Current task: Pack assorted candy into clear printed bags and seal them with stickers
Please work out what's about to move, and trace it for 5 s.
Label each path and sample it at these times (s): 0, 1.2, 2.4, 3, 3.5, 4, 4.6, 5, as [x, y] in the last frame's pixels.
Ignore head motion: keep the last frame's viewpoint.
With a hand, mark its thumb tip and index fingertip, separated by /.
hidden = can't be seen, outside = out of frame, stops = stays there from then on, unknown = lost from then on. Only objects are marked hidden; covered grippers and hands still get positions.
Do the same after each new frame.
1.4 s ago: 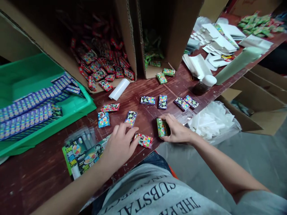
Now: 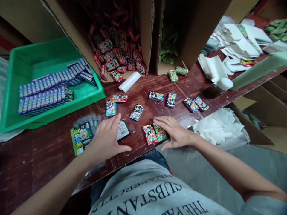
red candy packet: [150, 134] [128, 138] hidden hidden hidden hidden hidden hidden
green candy packet: [160, 132] [134, 136] hidden hidden hidden hidden hidden hidden
clear printed candy bag: [114, 134] [113, 146] [109, 149] [99, 145] [99, 143] [105, 143] [109, 140] [109, 140]
white sticker sheet: [130, 82] [130, 82] [130, 82] [130, 82] [130, 82] [129, 84] [121, 105] [118, 106]
left hand: [130, 145]/[122, 115] [123, 153]/[121, 131] [112, 138]/[107, 126] [95, 131]/[97, 131] [97, 125]/[99, 128] [101, 128]/[103, 129] [100, 99]/[99, 90] [99, 97]/[99, 94]
right hand: [162, 150]/[154, 121] [141, 147]/[130, 127] [124, 131]/[118, 125] [108, 129]/[106, 127] [104, 122]/[109, 124] [120, 94]/[114, 89] [105, 100]/[105, 98] [104, 78]/[105, 74]

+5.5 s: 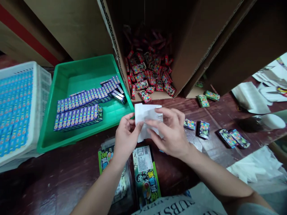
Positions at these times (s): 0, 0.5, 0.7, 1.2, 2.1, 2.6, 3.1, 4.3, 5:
clear printed candy bag: [146, 175] [146, 175] [146, 175] [146, 175] [150, 199] outside outside outside outside
clear printed candy bag: [113, 174] [113, 174] [113, 174] [113, 174] [113, 174] [113, 174] [113, 174] [146, 194] [151, 189]
left hand: [143, 122]/[135, 114] [138, 121]/[130, 114] [140, 123]/[131, 116] [140, 126]/[134, 120] [139, 178]/[141, 172] outside unknown
right hand: [150, 131]/[148, 124] [175, 118]/[181, 106] [161, 119]/[173, 108] [163, 116]/[169, 107] [143, 176]/[135, 157] unknown

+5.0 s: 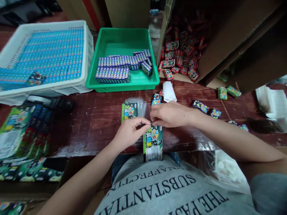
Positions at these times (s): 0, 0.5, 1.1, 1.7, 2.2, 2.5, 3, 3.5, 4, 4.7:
clear printed candy bag: [153, 142] [124, 131] [133, 124] [129, 124] [127, 126] [133, 125] [137, 127] [144, 134] [145, 134] [153, 136]
left hand: [149, 127]/[151, 127] [119, 146]/[93, 123] [113, 119]/[102, 108] [124, 112]/[125, 110] [129, 118]/[127, 114] [126, 113]/[126, 113] [126, 118]/[125, 113] [137, 132]/[136, 125] [142, 132]/[143, 132] [149, 121]/[148, 114]
right hand: [154, 124]/[154, 122] [105, 119]/[103, 117] [130, 106]/[128, 104] [129, 109]/[129, 104] [126, 101]/[124, 103] [131, 111]/[134, 115] [144, 127]/[146, 117] [149, 123]/[149, 107] [152, 125]/[154, 105] [164, 119]/[161, 115]

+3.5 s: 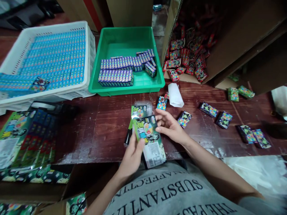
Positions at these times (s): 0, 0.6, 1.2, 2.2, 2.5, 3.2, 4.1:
clear printed candy bag: [150, 140] [151, 140] [160, 142] [152, 137] [152, 137] [158, 130] [173, 130]
blue candy box: [162, 103] [162, 103] [162, 103] [162, 115] [168, 119] [185, 132] [176, 132]
purple candy box: [184, 119] [184, 119] [184, 119] [188, 115] [190, 122] [205, 133] [189, 134]
left hand: [143, 140]/[142, 131] [149, 139]/[150, 138] [156, 128]/[154, 119] [155, 125]/[170, 111] [174, 126]/[181, 108] [155, 138]/[169, 125] [171, 141]/[176, 122]
right hand: [156, 131]/[155, 113] [159, 132]/[161, 110] [172, 125]/[168, 120] [179, 124]/[192, 105] [187, 132]/[192, 109] [197, 145]/[196, 121] [191, 148]/[189, 127]

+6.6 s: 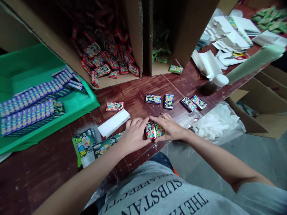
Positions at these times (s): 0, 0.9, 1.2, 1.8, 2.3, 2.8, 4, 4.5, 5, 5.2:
clear printed candy bag: [112, 145] [120, 153] [120, 153] [126, 151] [127, 149] [122, 144] [113, 160] [115, 158] [114, 151] [114, 151]
white sticker sheet: [114, 123] [114, 123] [114, 123] [114, 123] [114, 123] [114, 123] [114, 123] [114, 123] [110, 119] [104, 101]
red candy packet: [151, 130] [142, 136] [144, 142] [142, 140] hidden hidden hidden hidden hidden hidden
green candy packet: [159, 130] [151, 132] [153, 139] [149, 137] [146, 136] [137, 132] hidden hidden hidden hidden
left hand: [150, 139]/[149, 118] [134, 155]/[130, 136] [134, 155]/[129, 135] [140, 153]/[135, 134] [142, 150]/[135, 130] [139, 144]/[127, 125] [105, 138]/[104, 131] [110, 137]/[112, 138] [108, 132]/[108, 125] [105, 119]/[100, 110]
right hand: [156, 143]/[150, 116] [150, 145]/[139, 122] [151, 152]/[142, 133] [154, 152]/[142, 124] [153, 144]/[138, 128] [147, 141]/[132, 122] [124, 137]/[117, 129] [118, 133]/[120, 133] [122, 117]/[117, 112] [114, 104]/[118, 97]

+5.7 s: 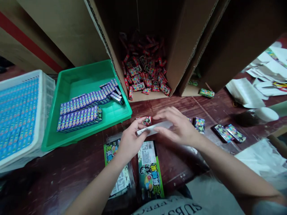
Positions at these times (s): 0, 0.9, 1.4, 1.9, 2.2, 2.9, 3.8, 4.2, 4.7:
clear printed candy bag: [149, 170] [149, 170] [149, 170] [149, 170] [150, 178] [149, 197] hidden hidden hidden
clear printed candy bag: [116, 167] [116, 167] [116, 167] [116, 167] [116, 167] [116, 167] [141, 175] [153, 191] [155, 194]
white sticker sheet: [153, 128] [155, 131] [161, 134] [149, 138] [152, 134] [154, 140] stops
left hand: [148, 130]/[147, 119] [150, 127]/[149, 126] [153, 125]/[153, 127] [139, 143]/[139, 136] [138, 155]/[136, 139] [142, 166]/[139, 152] [136, 208]/[125, 195] [142, 185]/[137, 167] [137, 174]/[138, 171]
right hand: [155, 132]/[154, 123] [157, 126]/[155, 120] [153, 123]/[147, 108] [156, 136]/[153, 114] [159, 123]/[161, 109] [149, 162]/[137, 147] [152, 169]/[161, 139] [158, 177]/[156, 145] [156, 175]/[156, 138]

